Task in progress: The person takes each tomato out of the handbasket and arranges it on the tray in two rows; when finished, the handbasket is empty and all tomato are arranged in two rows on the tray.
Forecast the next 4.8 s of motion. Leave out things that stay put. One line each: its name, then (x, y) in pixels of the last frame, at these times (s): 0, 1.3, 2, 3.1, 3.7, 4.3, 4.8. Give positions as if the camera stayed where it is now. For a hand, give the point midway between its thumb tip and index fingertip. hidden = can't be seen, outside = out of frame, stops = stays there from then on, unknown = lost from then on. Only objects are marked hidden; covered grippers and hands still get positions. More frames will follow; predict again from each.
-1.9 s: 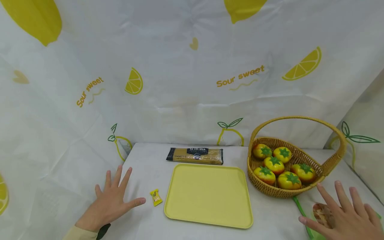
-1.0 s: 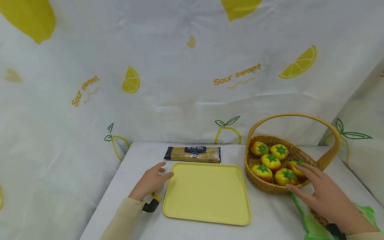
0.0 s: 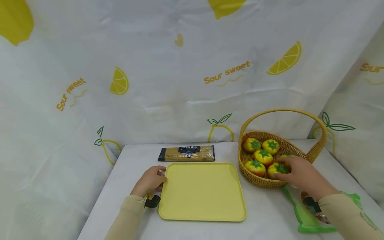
yellow-red tomato: (277, 171) (275, 162) (218, 163) (182, 175) (181, 176) stops
right hand: (281, 168) (276, 161) (219, 161) (181, 172) (180, 174) (182, 172) (183, 169)

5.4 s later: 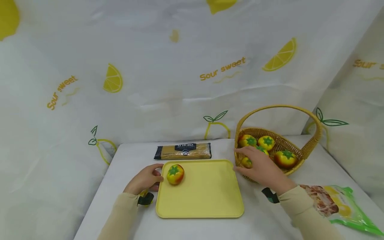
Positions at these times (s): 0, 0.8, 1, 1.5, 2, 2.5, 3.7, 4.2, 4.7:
yellow-red tomato: (286, 159) (283, 158) (282, 158) (280, 158) (279, 156) (252, 154) (202, 172) stops
right hand: (238, 161) (287, 157) (288, 157) (285, 159) (280, 156) (251, 153) (202, 170) stops

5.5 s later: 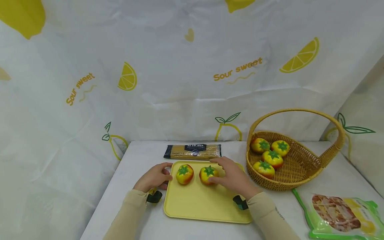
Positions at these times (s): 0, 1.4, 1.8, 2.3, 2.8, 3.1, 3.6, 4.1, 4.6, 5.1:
yellow-red tomato: (263, 169) (263, 168) (263, 167) (265, 161) (248, 165) (236, 171) (232, 175) (231, 175) (231, 175) (229, 173)
right hand: (214, 170) (268, 168) (268, 167) (268, 159) (250, 162) (239, 169) (236, 174) (236, 174) stops

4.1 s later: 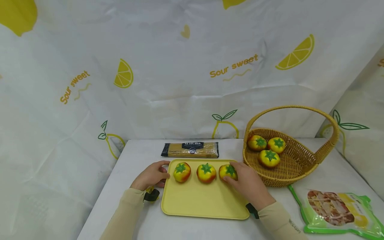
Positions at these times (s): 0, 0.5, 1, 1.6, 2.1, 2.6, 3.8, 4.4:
yellow-red tomato: (269, 158) (269, 158) (269, 158) (269, 158) (269, 158) (269, 157) (263, 157) (242, 157)
right hand: (233, 171) (233, 170) (234, 169) (259, 155) (272, 157) (274, 157) (269, 157) (249, 158)

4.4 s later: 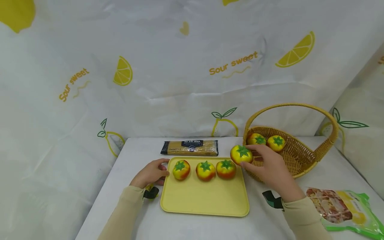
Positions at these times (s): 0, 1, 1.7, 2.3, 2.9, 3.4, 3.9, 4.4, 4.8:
yellow-red tomato: (241, 155) (187, 189) (179, 194) stops
right hand: (248, 156) (191, 191) (183, 194) (182, 195) (185, 190) (210, 178) (264, 157) (283, 147) (280, 145)

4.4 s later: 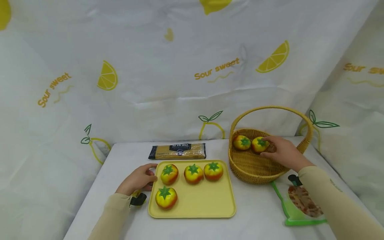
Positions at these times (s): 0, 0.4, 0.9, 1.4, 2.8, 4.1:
yellow-red tomato: (260, 145) (260, 145) (260, 145) (261, 148) (214, 177) (196, 195)
right hand: (267, 147) (264, 145) (264, 145) (264, 148) (215, 178) (197, 197)

